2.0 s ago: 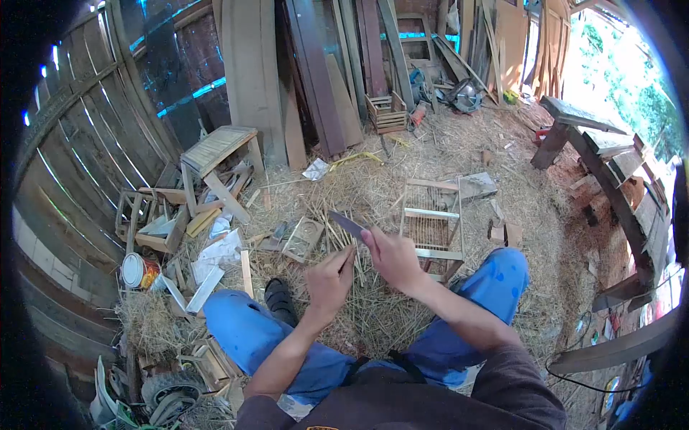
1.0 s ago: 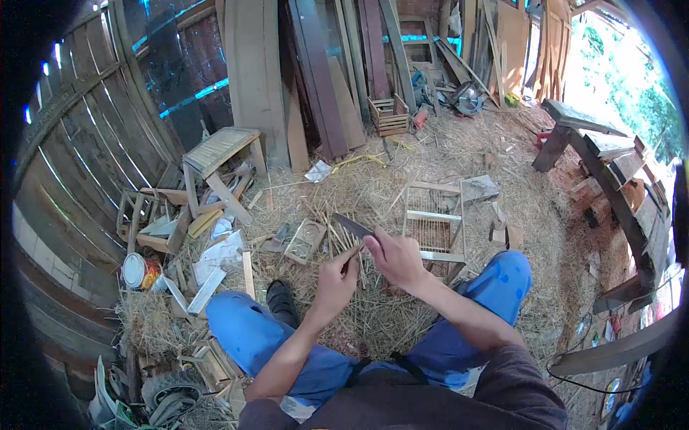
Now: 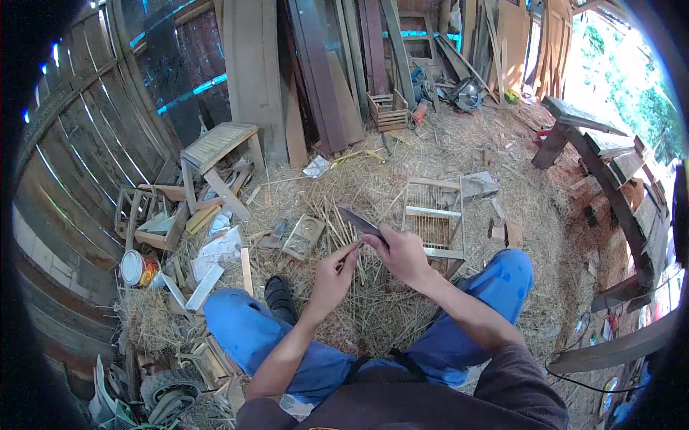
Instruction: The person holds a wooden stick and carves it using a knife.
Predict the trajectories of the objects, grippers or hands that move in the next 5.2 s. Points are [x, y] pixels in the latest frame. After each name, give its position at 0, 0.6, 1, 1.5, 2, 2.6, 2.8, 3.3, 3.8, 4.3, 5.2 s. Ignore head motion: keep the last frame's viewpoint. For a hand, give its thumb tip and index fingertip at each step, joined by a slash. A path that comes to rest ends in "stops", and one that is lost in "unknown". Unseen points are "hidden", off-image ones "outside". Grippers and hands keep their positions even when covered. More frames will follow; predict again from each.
knife with steel blade and dark handle: [367, 227] [390, 234] [381, 240] [373, 225] [376, 221] [357, 233] [349, 248] [351, 252] [361, 244] [405, 190] [351, 250]
thin wooden stick: [351, 253] [336, 262] [322, 244] [358, 249] [356, 241] [352, 225] [355, 227] [358, 234] [358, 231] [345, 251] [358, 236]
left hand: [356, 254]/[358, 243] [351, 258]/[352, 256] [332, 244]/[323, 231] [364, 253]/[370, 255] [358, 254]/[360, 255] [346, 245]/[352, 245] [348, 251]/[354, 258] [351, 258]/[355, 264] [354, 259]/[360, 267] [345, 267]/[349, 250] [356, 258]/[361, 261]
right hand: [368, 238]/[382, 239] [388, 247]/[400, 245] [382, 258]/[391, 253] [362, 233]/[366, 241] [366, 230]/[366, 233] [367, 240]/[366, 231] [357, 257]/[359, 242] [358, 260]/[362, 243] [370, 246]/[375, 232] [412, 199]/[417, 193] [358, 258]/[363, 241]

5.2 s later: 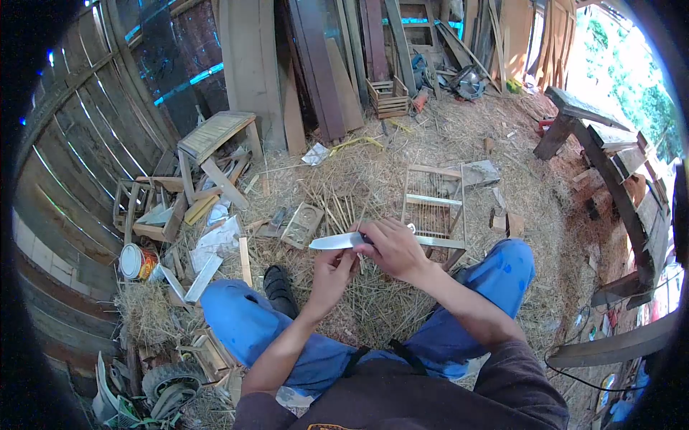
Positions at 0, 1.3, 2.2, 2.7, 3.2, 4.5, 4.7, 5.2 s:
knife with steel blade and dark handle: [349, 240] [395, 187] [367, 212] [377, 201] [385, 194] [388, 216] [389, 219] [366, 234]
thin wooden stick: [356, 226] [355, 239] [356, 231] [344, 225] [359, 225] [373, 274] [373, 254] [363, 249]
left hand: [354, 248]/[359, 251] [347, 261]/[355, 242] [350, 248]/[354, 230] [339, 242]/[341, 225] [356, 242]/[359, 227] [381, 231]/[386, 232] [374, 229]/[379, 222] [365, 242]/[371, 243]
right hand: [356, 249]/[361, 231] [398, 198]/[412, 186] [370, 223]/[383, 204] [384, 210]/[396, 197] [385, 209]/[398, 202] [388, 216]/[400, 223] [393, 222]/[406, 223] [370, 244]/[379, 227]

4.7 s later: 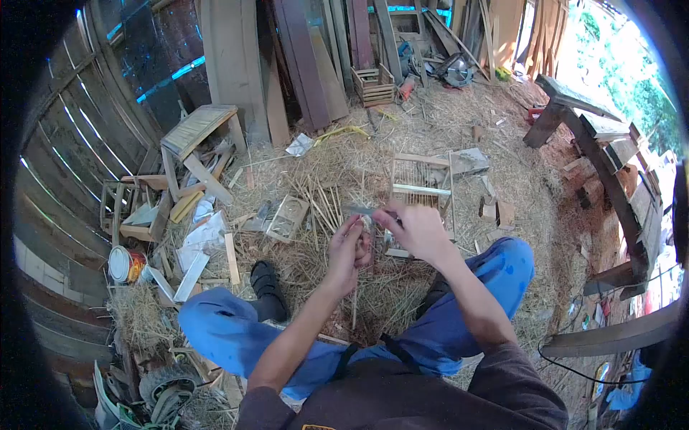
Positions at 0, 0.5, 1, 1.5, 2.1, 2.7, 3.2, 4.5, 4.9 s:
knife with steel blade and dark handle: [374, 213] [349, 230] [368, 214] [346, 226] [348, 236] [384, 178] [354, 215] [377, 194] [387, 179]
thin wooden stick: [358, 249] [347, 245] [346, 232] [336, 239] [340, 248] [341, 228] [348, 237] [346, 228] [352, 231]
left hand: [359, 223]/[363, 215] [350, 238]/[356, 239] [350, 237]/[354, 227] [340, 242]/[342, 227] [345, 241]/[345, 221] [335, 241]/[338, 223] [350, 243]/[355, 229] [342, 248]/[344, 227] [342, 249]/[351, 232]
right hand: [379, 216]/[392, 216] [354, 240]/[363, 222] [372, 216]/[383, 199] [354, 232]/[360, 218] [348, 250]/[358, 224] [384, 189]/[398, 181] [355, 223]/[358, 210] [388, 196]/[391, 214] [399, 179]/[392, 204]

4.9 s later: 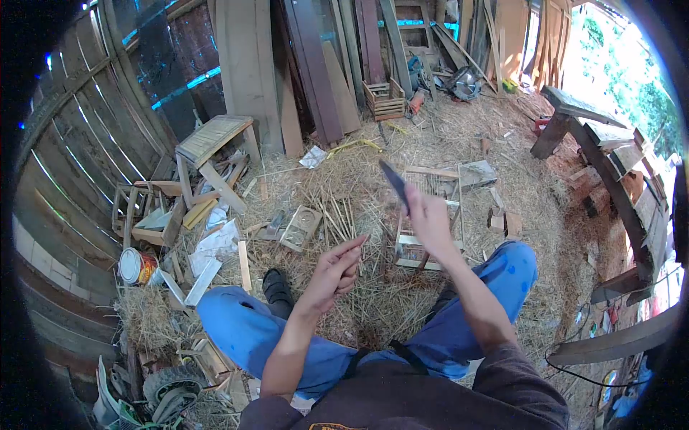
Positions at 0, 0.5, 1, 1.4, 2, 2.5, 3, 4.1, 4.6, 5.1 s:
knife with steel blade and dark handle: [399, 188] [387, 200] [410, 181] [399, 198] [412, 183] [418, 172] [407, 179] stops
left hand: [357, 253]/[365, 238] [357, 250]/[362, 237] [352, 248]/[351, 239] [355, 249]/[355, 239] [363, 254]/[365, 246] [360, 256]/[361, 250] [356, 250]/[360, 248] stops
right hand: [411, 188]/[404, 211] [401, 199]/[403, 220] [417, 186]/[411, 210] [412, 198]/[408, 217] [424, 187]/[415, 213] [426, 177]/[416, 207] [414, 187]/[406, 212] [412, 184]/[410, 213] [414, 183]/[407, 210] [419, 185]/[414, 210]

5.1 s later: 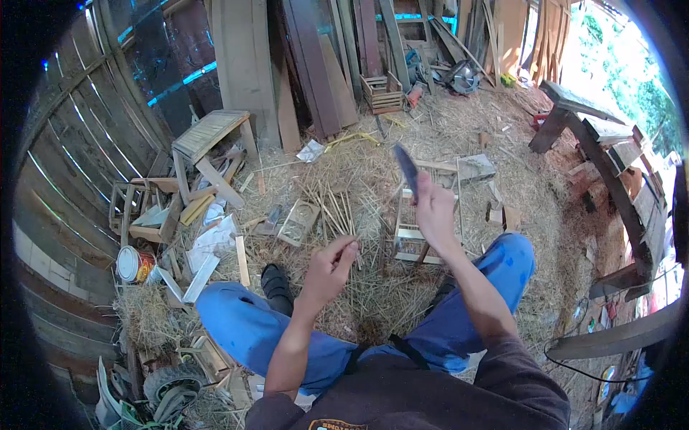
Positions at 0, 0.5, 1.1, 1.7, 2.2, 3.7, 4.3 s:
knife with steel blade and dark handle: [410, 172] [395, 186] [412, 166] [410, 170] [398, 174] [367, 201] [359, 209]
left hand: [354, 247]/[354, 241] [357, 243]/[363, 241] [363, 242]/[366, 238] [361, 245]/[361, 241] [359, 240]/[359, 236] [357, 237]/[358, 232] [353, 232]/[358, 219]
right hand: [419, 178]/[413, 203] [409, 185]/[405, 208] [424, 169]/[418, 200] [418, 177]/[413, 204] [410, 177]/[406, 201] [381, 196]/[387, 214] [373, 208]/[374, 218]

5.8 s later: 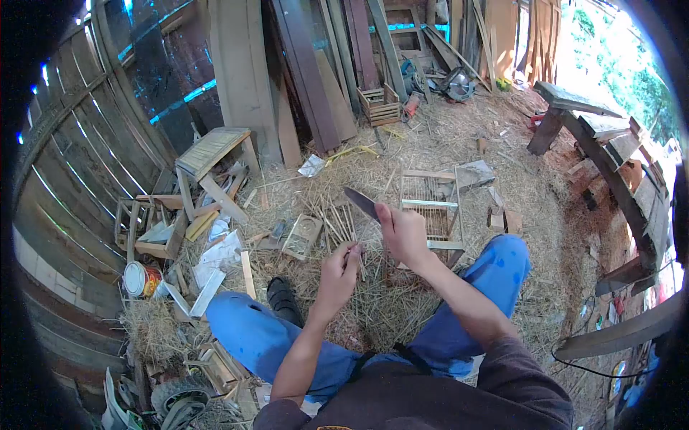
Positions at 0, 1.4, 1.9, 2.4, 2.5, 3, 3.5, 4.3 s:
knife with steel blade and dark handle: [368, 207] [356, 232] [355, 236] [365, 233] [377, 216] [374, 216] [370, 218] [367, 221]
right hand: [376, 208]/[377, 212] [369, 230]/[373, 237] [365, 236]/[374, 244] [363, 240]/[380, 243] [371, 224]/[384, 230] [372, 222]/[387, 230] [372, 226]/[381, 229] [374, 224]/[375, 226]

